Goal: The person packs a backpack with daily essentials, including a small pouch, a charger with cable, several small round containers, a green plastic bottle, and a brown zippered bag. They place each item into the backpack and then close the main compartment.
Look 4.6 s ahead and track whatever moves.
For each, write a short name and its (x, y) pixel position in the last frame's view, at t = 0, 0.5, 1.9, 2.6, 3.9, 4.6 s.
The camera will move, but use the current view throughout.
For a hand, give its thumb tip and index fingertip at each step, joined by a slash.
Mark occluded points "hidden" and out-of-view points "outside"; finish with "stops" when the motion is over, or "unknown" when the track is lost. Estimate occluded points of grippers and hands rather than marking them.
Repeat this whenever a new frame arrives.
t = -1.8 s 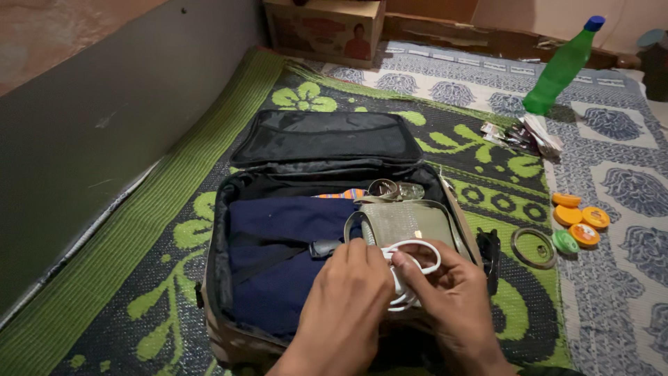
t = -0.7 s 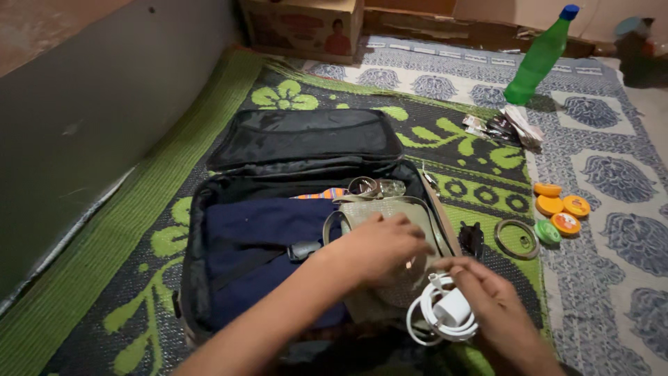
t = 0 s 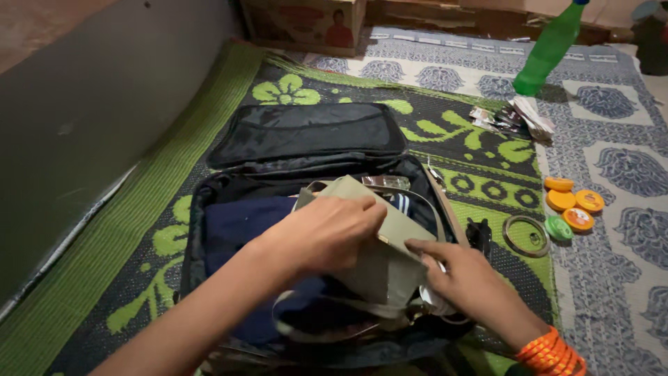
white charger with cable: (436, 298) (439, 268) hidden hidden (384, 213) hidden
olive green purse: (376, 245) (366, 251) (400, 216) (388, 210) (392, 209) (384, 208)
left hand: (359, 241)/(367, 224) (337, 253)/(356, 224) (366, 197)/(361, 191) (368, 225)/(372, 197) (352, 197)/(351, 198) (371, 223)/(359, 190)
right hand: (423, 262)/(409, 242) (427, 234)/(423, 241) (382, 185)/(404, 181) (392, 222)/(395, 212) (383, 230)/(392, 200) (443, 213)/(471, 190)

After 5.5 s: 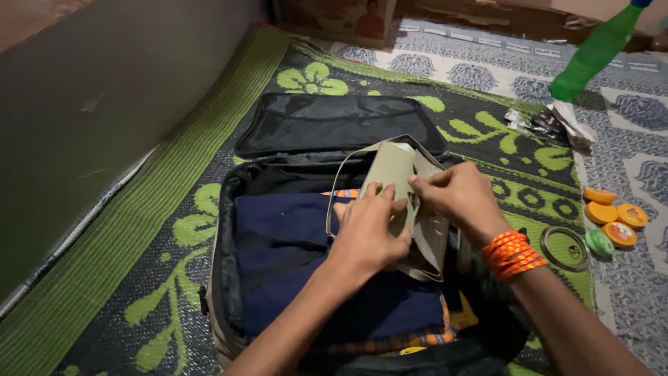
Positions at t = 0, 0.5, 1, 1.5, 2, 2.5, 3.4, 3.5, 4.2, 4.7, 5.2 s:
olive green purse: (405, 209) (403, 211) (438, 253) (432, 257) (457, 267) (448, 237) stops
brown zippered suitcase: (353, 242) (353, 242) (353, 242) (353, 242) (353, 242) (348, 225) (346, 179) (358, 177) (373, 178) (352, 171) (341, 177)
small green round container: (599, 243) (599, 243) (599, 243) (599, 243) (599, 243) (599, 243) (599, 243) (599, 243) (605, 248) (586, 215) (557, 164)
small orange round container: (620, 235) (620, 235) (620, 235) (620, 235) (620, 235) (620, 235) (620, 235) (620, 235) (610, 239) (604, 242) (547, 134)
left hand: (407, 235)/(400, 200) (387, 206)/(376, 181) (434, 275)/(396, 256) (432, 265)/(421, 218) (448, 254)/(422, 206) (240, 127)/(214, 148) (219, 11)/outside (254, 13)/outside outside (252, 10)/outside (216, 11)/(226, 33)
right hand: (413, 181)/(423, 196) (413, 194)/(429, 213) (452, 231)/(465, 219) (456, 243)/(466, 217) (499, 240)/(528, 225) (459, 131)/(460, 142) (455, 151)/(453, 121) (461, 162)/(456, 134) (578, 253)/(602, 239) (573, 248)/(602, 208) (551, 143)/(540, 142)

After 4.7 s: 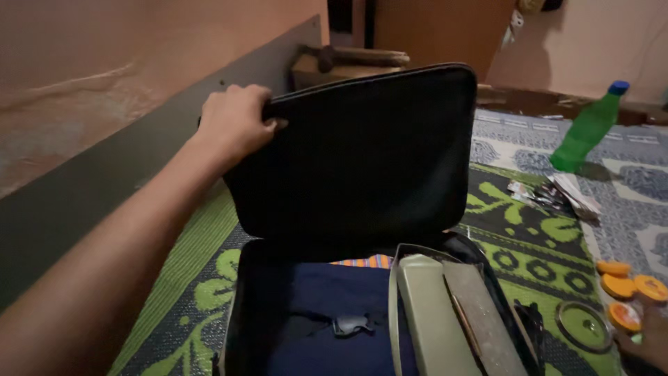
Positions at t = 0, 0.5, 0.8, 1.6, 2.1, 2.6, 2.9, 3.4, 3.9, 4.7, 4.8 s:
small green round container: (595, 287) (550, 240) (398, 173) (400, 188) (410, 161) (379, 232) stops
small orange round container: (624, 316) (538, 211) (382, 144) (380, 160) (372, 159) (355, 233) stops
small orange round container: (618, 285) (618, 285) (618, 285) (618, 285) (618, 285) (618, 285) (618, 285) (633, 297) (652, 277) (419, 153) (421, 186)
small orange round container: (650, 288) (650, 288) (650, 288) (650, 288) (650, 288) (650, 288) (650, 288) (662, 299) hidden hidden hidden
left hand: (281, 122)/(265, 108) (253, 121)/(259, 134) (236, 121)/(251, 138) (240, 123)/(219, 124) (359, 203)/(360, 192) (361, 197)/(357, 188) (360, 199)/(355, 180) (363, 194)/(351, 183) (361, 197)/(350, 191) (351, 207)/(345, 209) (352, 209)/(347, 206)
right hand: (594, 322)/(616, 280) (545, 219)/(537, 216) (392, 150)/(389, 140) (384, 159)/(386, 158) (392, 148)/(396, 137) (437, 120)/(442, 111) (579, 217)/(604, 205) (624, 300)/(647, 277) (628, 268)/outside (404, 156)/(429, 147) (413, 153)/(439, 138)

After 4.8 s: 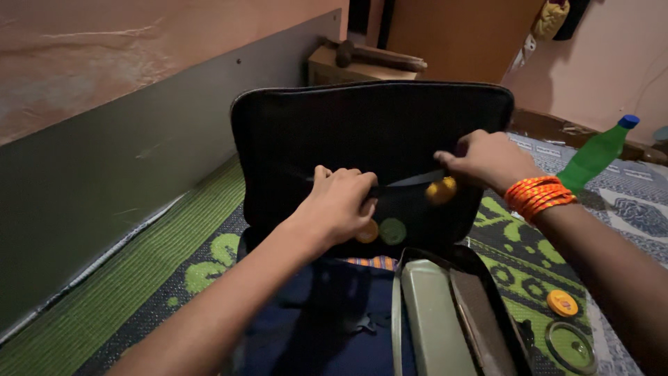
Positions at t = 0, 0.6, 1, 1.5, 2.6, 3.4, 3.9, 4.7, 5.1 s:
small orange round container: (440, 190) (420, 233) stops
small orange round container: hidden (463, 139) (303, 221) stops
small orange round container: (562, 303) (562, 303) (562, 303) (562, 303) (488, 136) (323, 223) stops
left hand: (371, 203)/(365, 200) (342, 186)/(327, 180) (310, 195)/(317, 182) (354, 192)/(347, 175) (340, 187)/(339, 178) (329, 184)/(337, 171) (333, 158)/(332, 150) (343, 183)/(330, 178) (346, 195)/(330, 194)
right hand: (437, 156)/(462, 145) (462, 115)/(451, 122) (380, 127)/(387, 94) (623, 286)/(639, 282) (503, 160)/(502, 130) (508, 172)/(519, 164) (570, 348)/(577, 340) (535, 248)/(536, 245) (490, 143)/(492, 132)

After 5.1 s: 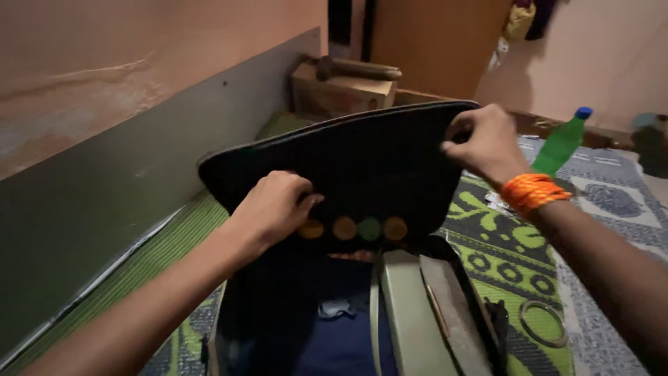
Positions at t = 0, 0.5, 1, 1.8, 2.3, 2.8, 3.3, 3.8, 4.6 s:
brown zippered suitcase: (350, 251) (343, 251) (342, 247) (349, 261) (332, 236) (322, 232) (340, 219) (341, 174) (344, 191)
white sachets: (540, 207) (540, 207) (540, 207) (540, 207) (540, 207) (540, 207) (535, 204) (541, 209) (558, 240)
left hand: (320, 198)/(306, 199) (302, 203)/(291, 199) (253, 195)/(244, 188) (224, 201)/(215, 201) (275, 173)/(261, 156) (322, 208)/(315, 206) (334, 185)/(317, 190) (313, 193)/(302, 190) (331, 211)/(323, 209)
right hand: (447, 141)/(449, 132) (487, 203)/(500, 191) (531, 361)/(528, 333) (491, 277)/(501, 262) (499, 275)/(517, 257) (513, 243)/(541, 195) (516, 247)/(540, 218) (525, 240)/(553, 220) (542, 249)/(558, 240)

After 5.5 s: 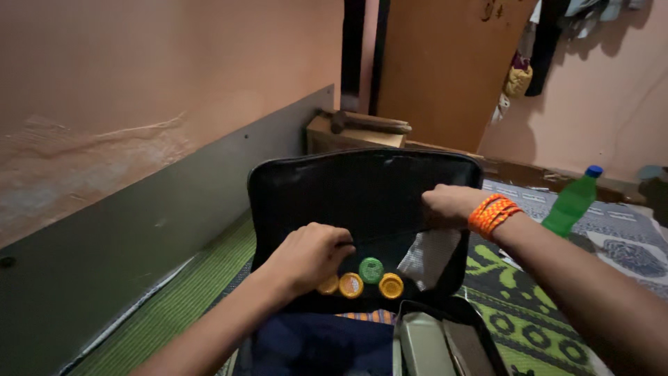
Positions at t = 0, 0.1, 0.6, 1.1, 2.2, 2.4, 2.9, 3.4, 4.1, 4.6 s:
brown zippered suitcase: (365, 282) (366, 284) (368, 269) (343, 254) (368, 264) (380, 271) (370, 277) (394, 323) (368, 356) (369, 366)
white sachets: (429, 257) (436, 271) (436, 271) (436, 271) (436, 271) (436, 271) (436, 271) hidden hidden hidden
dark foil sachets: (536, 265) (536, 265) (536, 265) (542, 274) (422, 194) (336, 216) (325, 277) (325, 277) hidden hidden
left hand: (352, 252)/(348, 249) (354, 250)/(350, 247) (350, 255)/(343, 248) (299, 283)/(293, 275) (334, 280)/(333, 269) (325, 278)/(322, 272) (314, 266)/(311, 257) (246, 352)/(246, 345) outside/(309, 372) outside
right hand: (433, 228)/(429, 221) (440, 225)/(430, 218) (549, 284)/(581, 269) (538, 303)/(555, 261) (453, 208)/(422, 181) (365, 227)/(336, 197) (402, 206)/(406, 196) (528, 322)/(529, 318) outside outside

